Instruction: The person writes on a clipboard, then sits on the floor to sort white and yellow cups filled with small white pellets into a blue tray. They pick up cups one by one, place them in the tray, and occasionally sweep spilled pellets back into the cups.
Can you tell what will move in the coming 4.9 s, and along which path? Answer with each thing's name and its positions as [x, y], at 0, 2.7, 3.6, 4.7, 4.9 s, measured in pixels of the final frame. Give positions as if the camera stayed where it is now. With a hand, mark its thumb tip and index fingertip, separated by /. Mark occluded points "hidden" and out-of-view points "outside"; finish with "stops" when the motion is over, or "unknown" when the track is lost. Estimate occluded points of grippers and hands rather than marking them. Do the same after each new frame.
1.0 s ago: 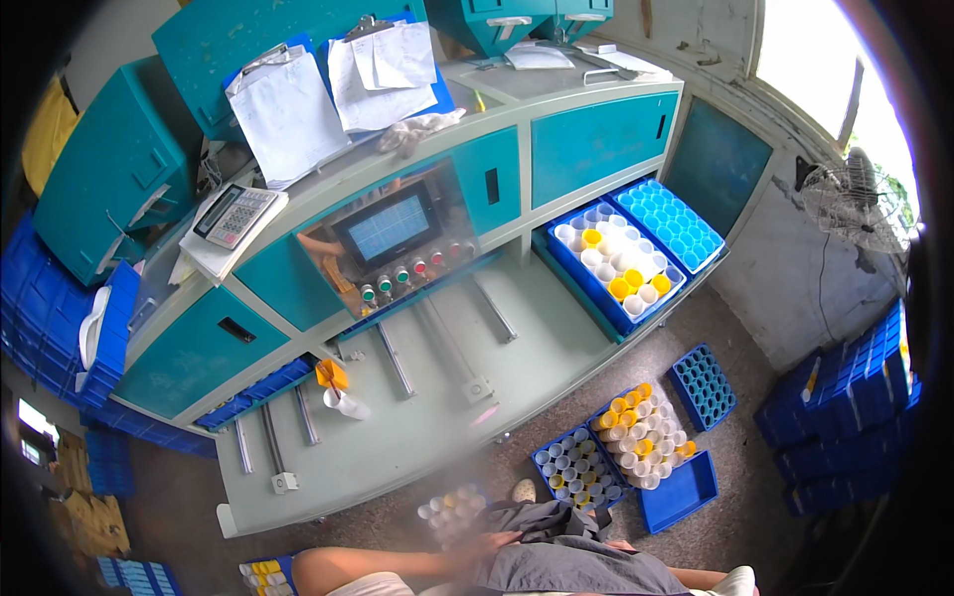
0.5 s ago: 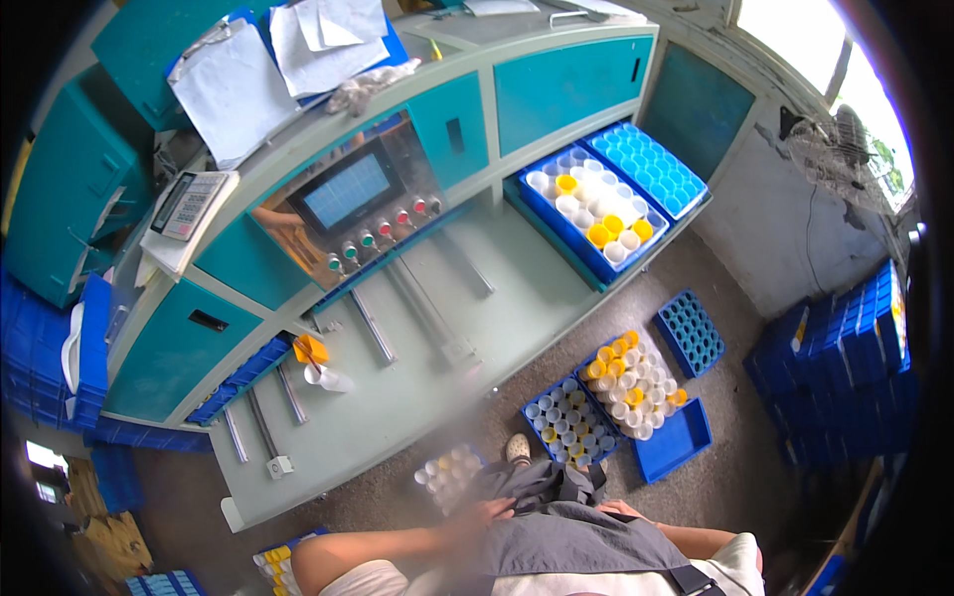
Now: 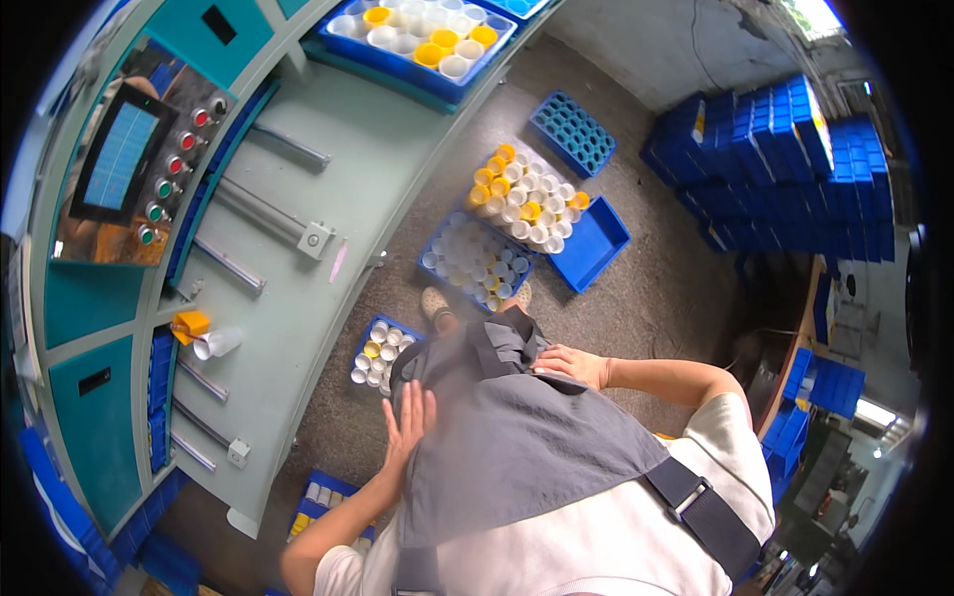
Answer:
right hand: [563, 397]/[534, 368] [600, 411]/[573, 391] [439, 202]/[419, 206] unknown

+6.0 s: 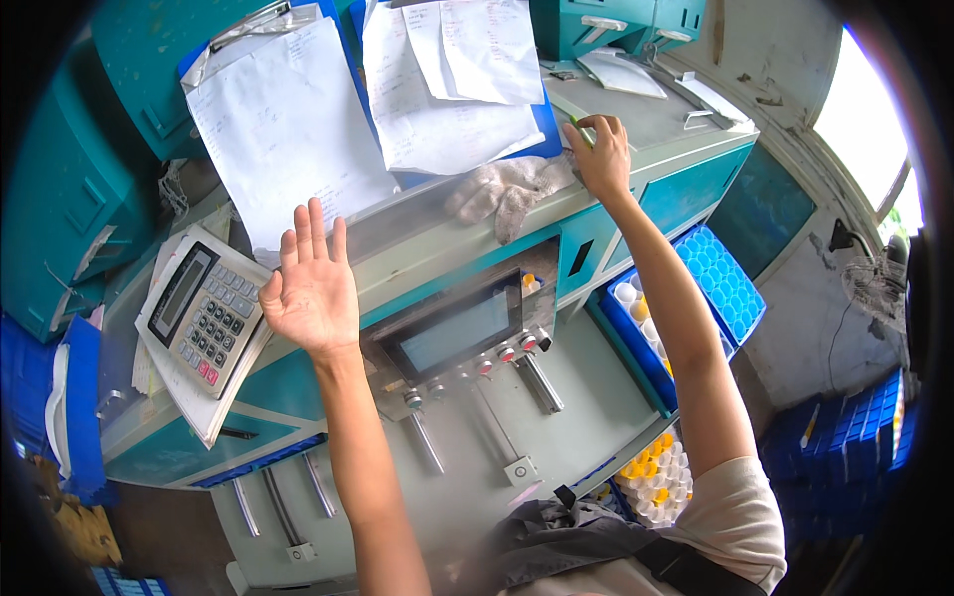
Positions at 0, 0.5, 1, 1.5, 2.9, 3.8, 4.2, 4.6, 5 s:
blue clipboard with paper slips: [453, 83] [453, 83] [453, 83] [453, 83] [499, 477] [499, 485] [485, 486] [497, 483] [498, 484]
green and yellow pen: [581, 131] [588, 112] [593, 97] [597, 84] [604, 532] [556, 513] [544, 512] [602, 492] [532, 530]
left hand: [269, 278]/[288, 233] [273, 260]/[294, 218] [296, 243]/[308, 214] [308, 238]/[314, 208] [471, 505]/[450, 487] [486, 517]/[462, 497] [474, 521]/[445, 500] [471, 514]/[450, 494] [479, 516]/[455, 491]
right hand: [567, 129]/[584, 125] [573, 135]/[581, 125] [575, 132]/[571, 126] [605, 77]/[598, 67] [622, 431]/[626, 419] [512, 507]/[513, 501] [508, 498]/[506, 494] [645, 542]/[555, 473] [485, 492]/[511, 490]

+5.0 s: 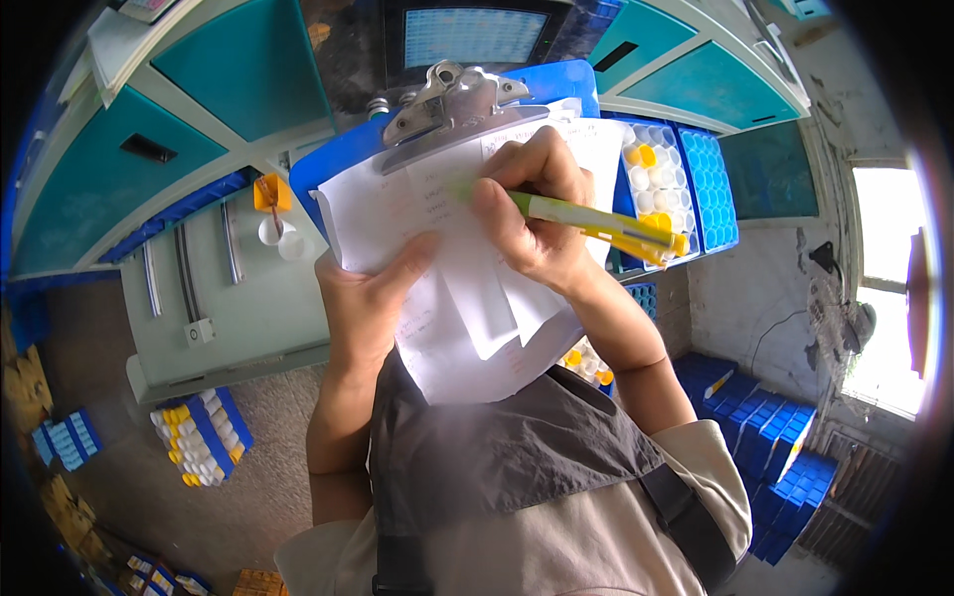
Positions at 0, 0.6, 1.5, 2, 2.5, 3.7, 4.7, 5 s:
blue clipboard with paper slips: [455, 231] [452, 227] [438, 220] [442, 226] [441, 222] [453, 228] stops
green and yellow pen: [574, 218] [588, 235] [521, 255] [507, 257] [529, 261] [555, 237] [555, 240] [553, 246]
left hand: [435, 243]/[408, 204] [425, 238]/[402, 205] [399, 231]/[366, 202] [407, 237]/[373, 208] [407, 239]/[378, 212] [431, 241]/[409, 212] [426, 246]/[404, 217] [425, 246]/[404, 217]
right hand: [469, 186]/[509, 194] [496, 195]/[524, 200] [502, 256]/[484, 232] [486, 253]/[471, 230] [504, 256]/[494, 247] [467, 200]/[500, 212] stops

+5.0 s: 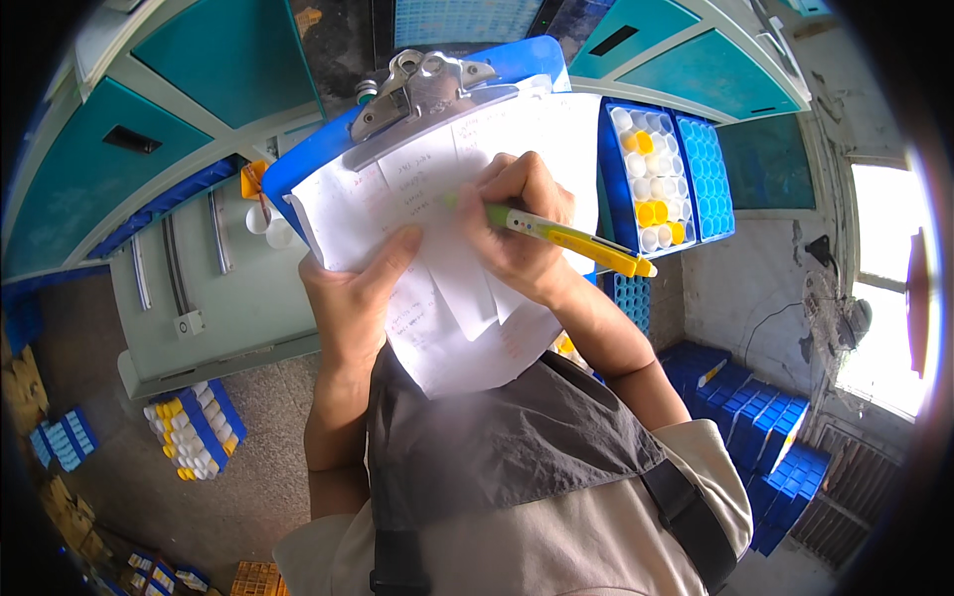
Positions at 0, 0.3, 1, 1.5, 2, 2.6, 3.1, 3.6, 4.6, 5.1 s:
blue clipboard with paper slips: [440, 216] [437, 215] [436, 212] [417, 142] outside outside hidden hidden hidden hidden
green and yellow pen: [552, 234] [559, 229] [560, 228] [635, 199] outside outside hidden hidden hidden hidden
left hand: [414, 234]/[392, 203] [413, 232]/[390, 200] [412, 230]/[390, 199] [355, 151]/[317, 122] [403, 123]/[405, 107] [379, 263]/[376, 255] unknown
right hand: [458, 188]/[495, 200] [461, 186]/[495, 198] [460, 184]/[500, 191] [593, 141]/[615, 112] unknown

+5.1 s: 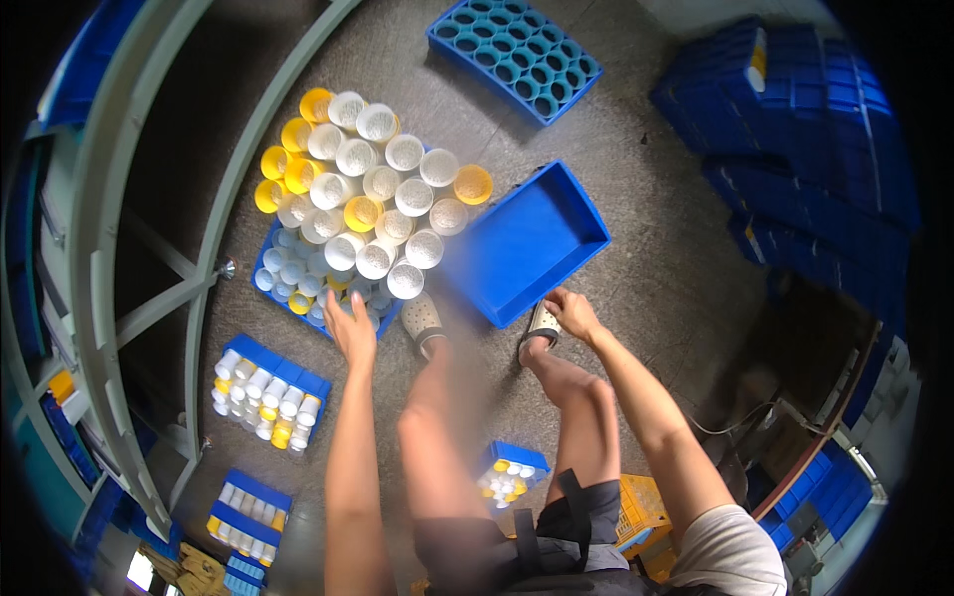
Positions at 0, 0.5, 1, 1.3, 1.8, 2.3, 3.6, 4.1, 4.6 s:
shallow blue tray: [525, 243] [531, 238] [516, 235] [506, 240] [503, 253] stops
bunch of white cups: [358, 131] [358, 131] [358, 131] [358, 131] [358, 131] [358, 131] [378, 121] stops
bunch of white cups with one yellow: [310, 200] [310, 200] [310, 200] [310, 200] [310, 200] [310, 200] [319, 181] [327, 179] [317, 178]
left hand: [356, 296]/[329, 289] [376, 184]/[356, 152] [389, 183]/[366, 150] [388, 181]/[367, 149] [291, 213]/[296, 199] [307, 201]/[308, 189] [327, 192]/[316, 172] [335, 191]/[327, 173] [326, 192]/[319, 175]
right hand: [547, 304]/[549, 298] [465, 308]/[470, 285] [459, 316]/[459, 292] [467, 333]/[464, 317] [458, 135]/[455, 132] [462, 161]/[463, 157] [386, 130]/[371, 121] [386, 132]/[382, 128] [386, 131]/[376, 115]

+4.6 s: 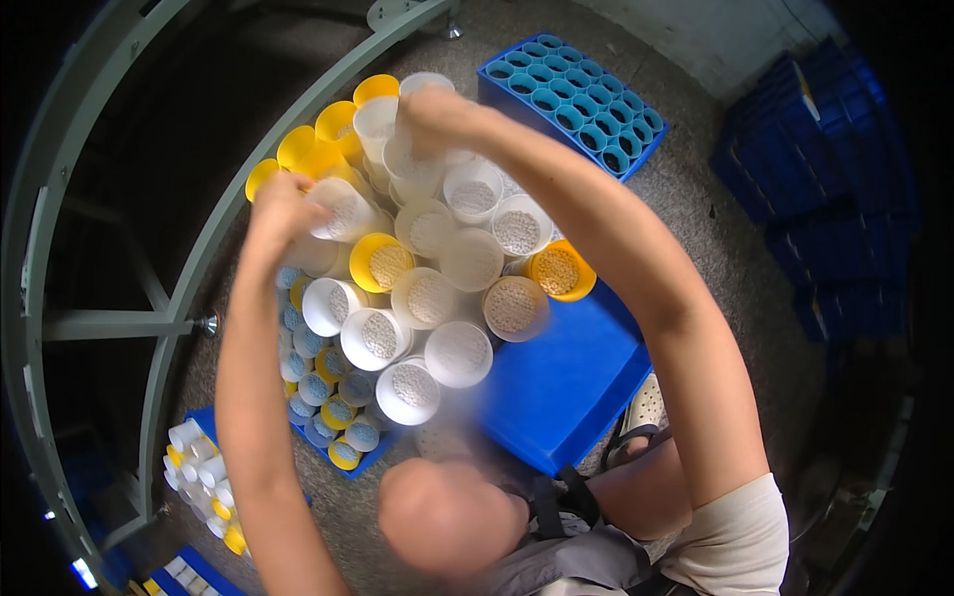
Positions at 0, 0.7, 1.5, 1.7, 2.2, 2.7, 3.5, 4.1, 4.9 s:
bunch of white cups: [414, 131] [613, 300] [595, 293] [595, 293] [595, 293] [595, 293] hidden hidden hidden
bunch of white cups with one yellow: [317, 206] [563, 422] [558, 345] stops
bunch of yellow and white cups: hidden [411, 158] [411, 158] [411, 158] [409, 154] [590, 110] [603, 282] stops
bunch of white cups: hidden [333, 214] [333, 214] [333, 214] [327, 208] [213, 306] [500, 420] [505, 419] [502, 408]
left hand: [323, 218]/[319, 196] [578, 437]/[576, 413] [589, 365]/[579, 344] [418, 254]/[415, 252] [345, 227]/[333, 207] [173, 332]/[165, 299] [508, 428]/[504, 416] [519, 427]/[513, 413] [512, 415]/[506, 401]
right hand: [420, 147]/[409, 128] [621, 314]/[600, 307] [588, 235]/[582, 222] [448, 138]/[432, 121] [416, 174]/[401, 156] [596, 95]/[582, 67] [612, 288]/[602, 280] [616, 291]/[606, 285] [607, 292]/[599, 284]

